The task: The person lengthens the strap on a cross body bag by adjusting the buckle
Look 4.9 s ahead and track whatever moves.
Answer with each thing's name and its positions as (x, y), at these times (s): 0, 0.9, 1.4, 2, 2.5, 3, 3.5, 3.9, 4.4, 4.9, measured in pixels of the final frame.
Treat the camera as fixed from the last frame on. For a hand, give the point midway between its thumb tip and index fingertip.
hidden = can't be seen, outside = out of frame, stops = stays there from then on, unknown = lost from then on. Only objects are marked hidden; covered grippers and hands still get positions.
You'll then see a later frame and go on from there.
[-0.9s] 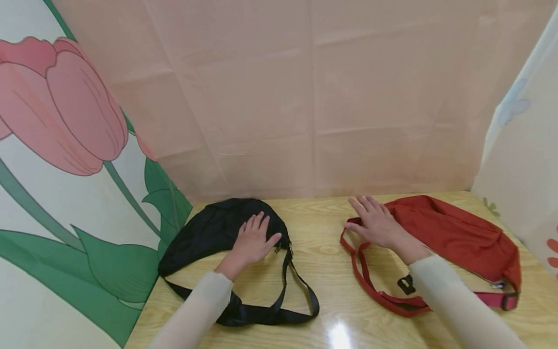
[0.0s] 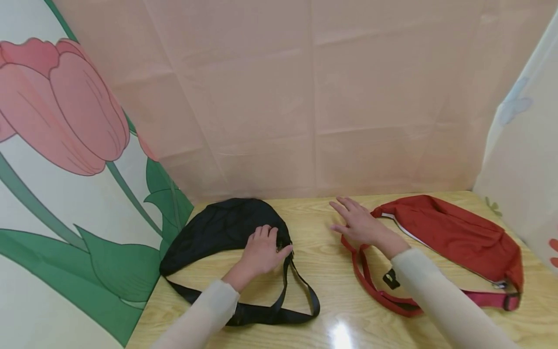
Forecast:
black crossbody bag: (225, 229) (225, 229) (225, 229) (226, 228) (227, 229) (239, 228) stops
left hand: (294, 238) (302, 252) (304, 256) (297, 267) (285, 275) (269, 277) (270, 267) (274, 262) (274, 253) (276, 242)
right hand: (341, 215) (317, 223) (304, 230) (299, 235) (295, 239) (309, 244) (307, 251) (304, 264) (301, 248) (292, 238)

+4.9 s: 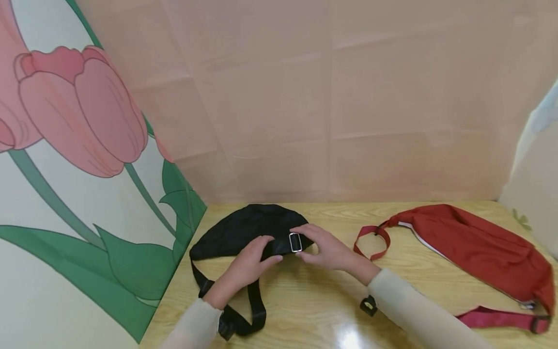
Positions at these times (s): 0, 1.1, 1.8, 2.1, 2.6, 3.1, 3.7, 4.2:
left hand: (288, 248) (301, 247) (302, 245) (304, 245) (307, 243) (304, 249) (310, 247) (308, 251)

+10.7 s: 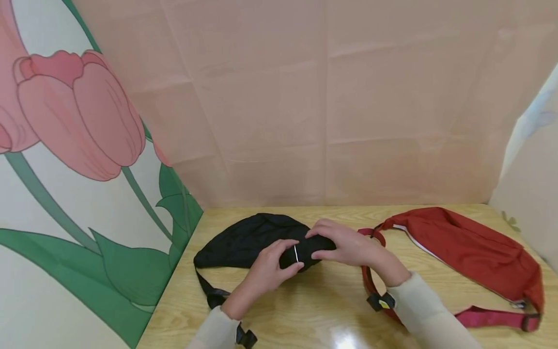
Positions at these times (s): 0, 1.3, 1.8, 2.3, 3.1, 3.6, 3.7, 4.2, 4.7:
left hand: (311, 253) (308, 255) (307, 254) (304, 254) (299, 256) (304, 267) (304, 267) (303, 264) (297, 252)
right hand: (319, 249) (319, 247) (324, 243) (325, 240) (327, 224) (315, 234) (313, 236) (310, 252) unknown

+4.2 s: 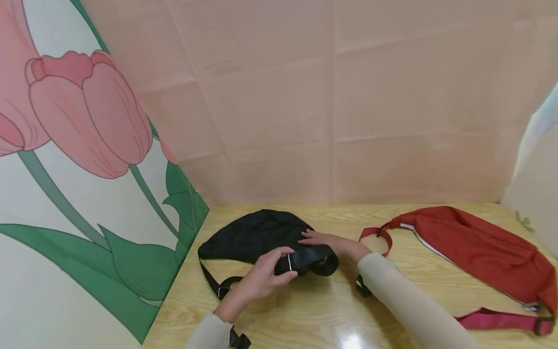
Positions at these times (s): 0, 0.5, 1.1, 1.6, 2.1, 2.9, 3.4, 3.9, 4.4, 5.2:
left hand: (306, 262) (300, 250) (290, 238) (290, 237) stops

